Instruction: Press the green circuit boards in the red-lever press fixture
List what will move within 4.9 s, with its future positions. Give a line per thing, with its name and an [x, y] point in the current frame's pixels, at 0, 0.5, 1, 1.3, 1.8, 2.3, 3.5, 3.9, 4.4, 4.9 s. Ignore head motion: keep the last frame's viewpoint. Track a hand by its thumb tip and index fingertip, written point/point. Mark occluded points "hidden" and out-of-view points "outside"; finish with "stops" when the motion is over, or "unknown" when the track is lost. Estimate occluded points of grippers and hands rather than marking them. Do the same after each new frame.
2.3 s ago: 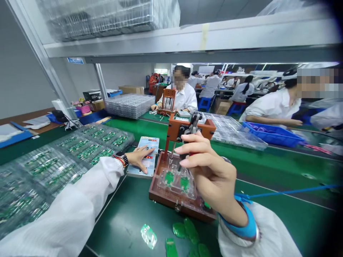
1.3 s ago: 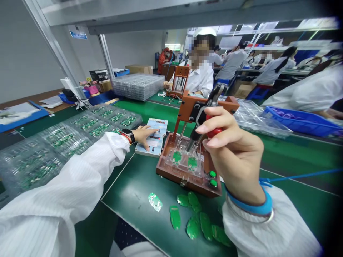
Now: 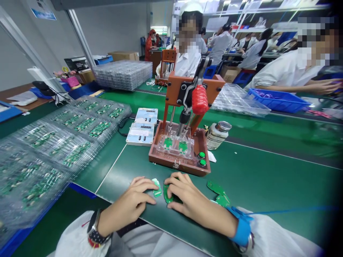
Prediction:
green circuit board: [168, 143] [168, 143] [168, 143] [168, 143] [168, 143] [168, 143] [168, 143] [167, 144] [199, 161] [272, 125]
green circuit board: [183, 146] [183, 146] [183, 146] [183, 146] [183, 146] [183, 146] [184, 146] [191, 151] [207, 163] [290, 135]
green circuit board: [156, 188] [157, 191] [156, 192] [154, 190] [154, 189] hidden [160, 192] [146, 171] [165, 144] [169, 142]
green circuit board: [168, 194] [165, 189] [165, 189] [165, 189] [165, 189] [165, 189] [168, 188] [153, 166] [171, 144] [179, 145]
left hand: [147, 198]/[159, 208] [158, 200]/[167, 179] [162, 203]/[167, 178] [159, 204]/[162, 174] [159, 198]/[162, 173] [151, 190]/[154, 175] [165, 194]/[169, 181] [154, 174]/[155, 162] [174, 148]/[176, 139] [179, 148]/[180, 138]
right hand: [169, 204]/[170, 200] [166, 199]/[166, 194] [175, 189]/[168, 187] [182, 178]/[174, 173] [181, 176]/[174, 172] [204, 149]/[199, 141] [182, 152]/[181, 147] [170, 147]/[166, 141] [197, 166]/[188, 157] [293, 105]/[289, 101]

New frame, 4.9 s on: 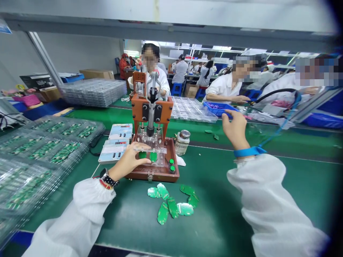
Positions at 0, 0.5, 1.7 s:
red-handled press lever: [154, 76] [154, 76] [154, 68]
left hand: [151, 159]/[152, 150] [142, 158]/[146, 151] [126, 148]/[126, 137]
right hand: [222, 115]/[220, 113] [153, 163]/[150, 155] [150, 50]/[147, 51]

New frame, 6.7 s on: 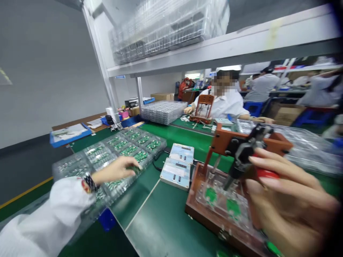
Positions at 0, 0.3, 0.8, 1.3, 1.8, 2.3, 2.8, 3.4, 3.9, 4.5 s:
red-handled press lever: [266, 175] [269, 173] [263, 106] stops
green circuit board: [211, 195] [211, 195] [211, 195] [211, 195] [211, 194] [236, 236] outside hidden hidden hidden
green circuit board: [233, 208] [233, 208] [233, 208] [236, 210] [241, 225] [249, 247] hidden hidden hidden hidden
green circuit board: hidden hidden outside outside outside outside [207, 256] [225, 236] [216, 199] [216, 199]
green circuit board: hidden hidden [211, 256] [211, 256] [211, 256] outside outside [238, 241] [235, 212] [236, 210]
green circuit board: [135, 169] outside outside stops
left hand: [135, 173]/[137, 170] outside outside/[198, 243] outside/[208, 252] outside/[208, 249] outside outside [227, 236]/[230, 237] [223, 208]/[217, 196] [212, 200]/[221, 195]
right hand: [243, 179]/[260, 172] [248, 180]/[255, 165] [289, 103]/[277, 103] [230, 217]/[223, 204] [209, 201]/[201, 188] [246, 248]/[229, 226] outside [244, 235]/[240, 234] [234, 201]/[229, 196] [229, 209]/[229, 200]

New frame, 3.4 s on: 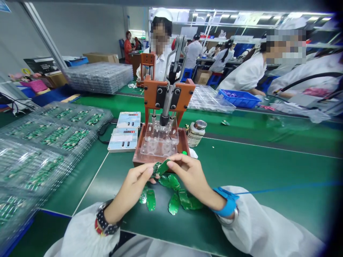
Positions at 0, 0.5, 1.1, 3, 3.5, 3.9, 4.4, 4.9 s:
red-handled press lever: [175, 44] [175, 44] [175, 44] [172, 108] [169, 109] [169, 109] [171, 104] [171, 104]
green circuit board: [156, 169] [153, 147] stops
green circuit board: [163, 167] [167, 150] stops
left hand: [158, 168]/[162, 167] [159, 151]/[156, 144] [152, 149]/[159, 142] unknown
right hand: [168, 161]/[167, 162] [167, 143]/[164, 141] [164, 150]/[165, 143] [169, 121]/[157, 120] [168, 122]/[160, 123] [169, 122]/[158, 123] [162, 183]/[152, 185] [158, 208]/[150, 196]

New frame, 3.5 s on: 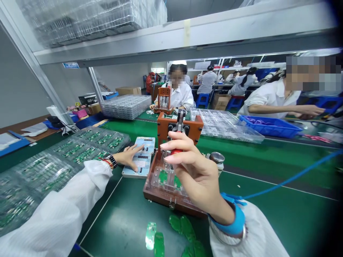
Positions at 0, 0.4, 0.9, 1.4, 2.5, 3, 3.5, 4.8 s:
red-handled press lever: [177, 148] [177, 147] [179, 143] [179, 143] [179, 143] [179, 143] [178, 146] [183, 95]
green circuit board: [151, 236] [151, 236] [151, 236] [152, 242] [151, 250] [154, 250] [152, 248] [148, 249]
right hand: [176, 161]/[165, 167] [176, 162]/[163, 166] [170, 226]/[158, 226] outside/[158, 240] [174, 219]/[166, 210] [182, 170]/[181, 144] [170, 160]/[169, 142] [208, 114]/[203, 114]

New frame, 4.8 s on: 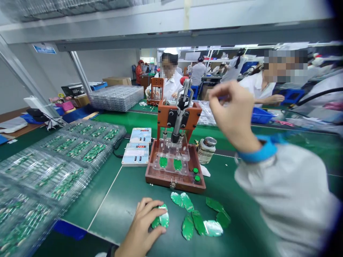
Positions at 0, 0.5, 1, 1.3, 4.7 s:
red-handled press lever: [183, 81] [183, 81] [183, 81] [183, 81] [182, 130]
green circuit board: [156, 221] [158, 220] [151, 198] [160, 159] [164, 158]
green circuit board: [164, 216] [164, 215] [154, 191] [160, 155] [178, 160]
left hand: [162, 226]/[167, 215] [163, 222]/[165, 212] [152, 196]/[154, 190] [156, 157]/[153, 152] [137, 162]/[145, 137]
right hand: [207, 99]/[203, 99] [174, 166]/[171, 159] [161, 166]/[157, 159] [161, 167]/[157, 160] [181, 138]/[180, 142]

